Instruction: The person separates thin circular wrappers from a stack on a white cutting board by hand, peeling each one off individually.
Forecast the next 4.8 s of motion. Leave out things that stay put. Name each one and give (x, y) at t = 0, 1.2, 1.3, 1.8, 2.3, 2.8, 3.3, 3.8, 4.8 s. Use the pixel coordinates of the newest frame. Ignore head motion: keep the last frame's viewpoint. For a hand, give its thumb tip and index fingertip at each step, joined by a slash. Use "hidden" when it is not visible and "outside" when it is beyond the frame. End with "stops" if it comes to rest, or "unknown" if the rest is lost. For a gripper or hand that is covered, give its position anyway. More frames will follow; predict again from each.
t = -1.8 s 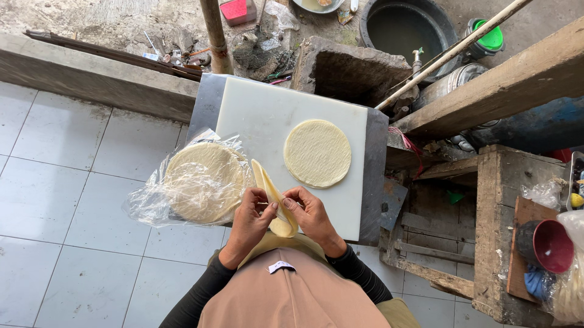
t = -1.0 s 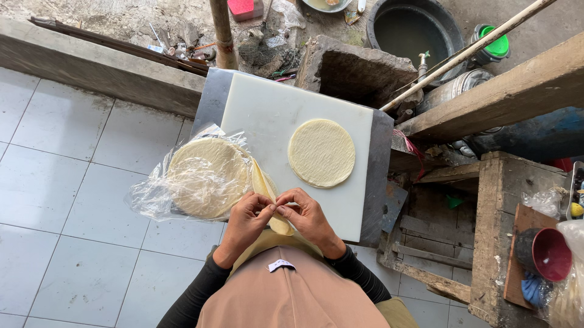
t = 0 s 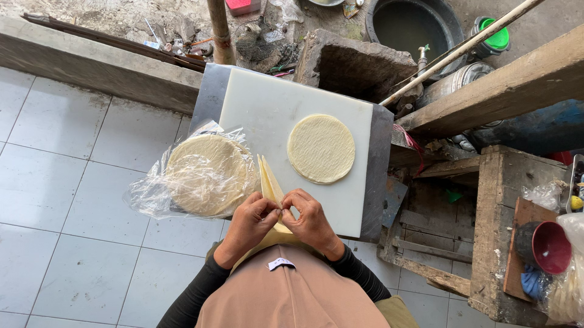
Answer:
small stack of round wrappers: (271, 186) (246, 168) (239, 170) stops
thin bunch of round wrappers: hidden (304, 168) (311, 166) (297, 182) (277, 187) (276, 186) (272, 190) stops
left hand: (276, 212)/(276, 210) (225, 178)/(224, 175) (218, 186)/(210, 176) (261, 186)/(265, 179) (267, 191)/(271, 184) (271, 198)/(274, 195) (275, 200)/(277, 200) (271, 197)/(274, 196) (273, 198)/(275, 195)
right hand: (285, 210)/(286, 208) (325, 172)/(323, 174) (329, 169)/(328, 168) (335, 158)/(337, 151) (286, 197)/(285, 189) (283, 201)/(285, 192) (281, 202)/(285, 197) (281, 205)/(284, 193) (291, 202)/(287, 201)

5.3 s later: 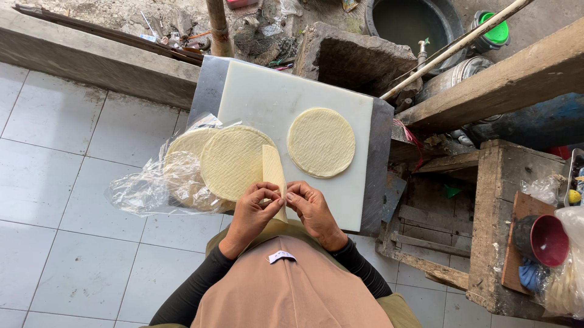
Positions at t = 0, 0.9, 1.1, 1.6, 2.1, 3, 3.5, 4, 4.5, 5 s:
thin bunch of round wrappers: (275, 179) (278, 173) (283, 172) (294, 170) (305, 186) (276, 186) (272, 185) (271, 184) stops
single round wrapper: hidden hidden hidden hidden (312, 178) (321, 142) stops
left hand: (281, 200)/(279, 201) (284, 203)/(280, 190) (288, 207)/(282, 189) (280, 193)/(283, 188) (272, 196)/(283, 187) (269, 192)/(272, 196) (277, 197)/(278, 198) (279, 201)/(278, 202) (277, 203)/(274, 203) (273, 199)/(272, 199)
right hand: (290, 195)/(283, 194) (303, 179)/(298, 181) (309, 176)/(304, 177) (289, 191)/(296, 178) (349, 151)/(348, 153) (304, 183)/(313, 169) (291, 196)/(286, 196) (288, 199)/(282, 202) (286, 201)/(283, 203) (290, 193)/(284, 194)

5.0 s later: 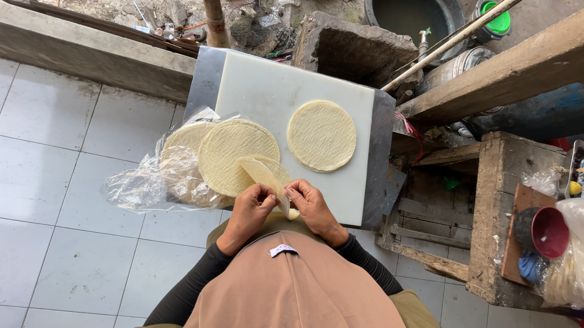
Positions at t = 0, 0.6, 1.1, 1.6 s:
thin bunch of round wrappers: (268, 179) (267, 179) (268, 182) (276, 169)
left hand: (273, 196)/(273, 196) (277, 196)/(272, 197) (274, 197)/(268, 194) (287, 182)/(280, 173)
right hand: (290, 190)/(284, 191) (286, 192)/(281, 194) (280, 194)/(283, 191) (293, 176)/(294, 173)

